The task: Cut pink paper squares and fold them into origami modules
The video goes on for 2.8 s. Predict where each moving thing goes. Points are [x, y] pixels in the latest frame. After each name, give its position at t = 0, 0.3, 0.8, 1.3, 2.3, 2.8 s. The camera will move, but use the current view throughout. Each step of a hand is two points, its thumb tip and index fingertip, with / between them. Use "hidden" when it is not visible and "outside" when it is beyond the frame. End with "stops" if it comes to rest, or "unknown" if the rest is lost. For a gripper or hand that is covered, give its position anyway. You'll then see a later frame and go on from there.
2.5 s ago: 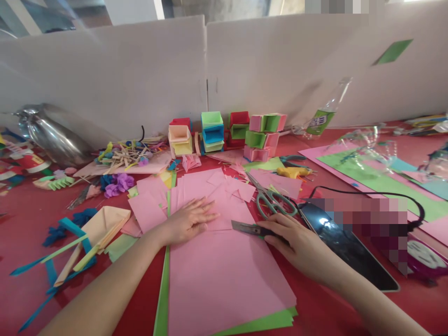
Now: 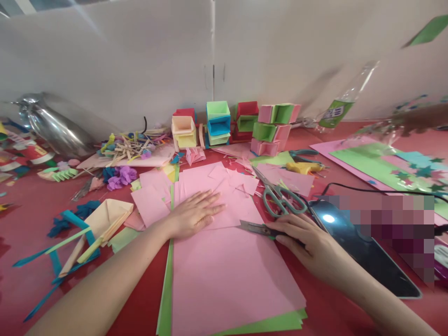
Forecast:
green utility knife: [266, 231] [264, 231] [263, 231] [257, 232] [238, 231] [243, 230]
right hand: [278, 232]/[264, 225] [277, 234]/[263, 227] [276, 234]/[263, 227] [270, 235]/[257, 229] [253, 234]/[237, 227] [258, 230]/[242, 227]

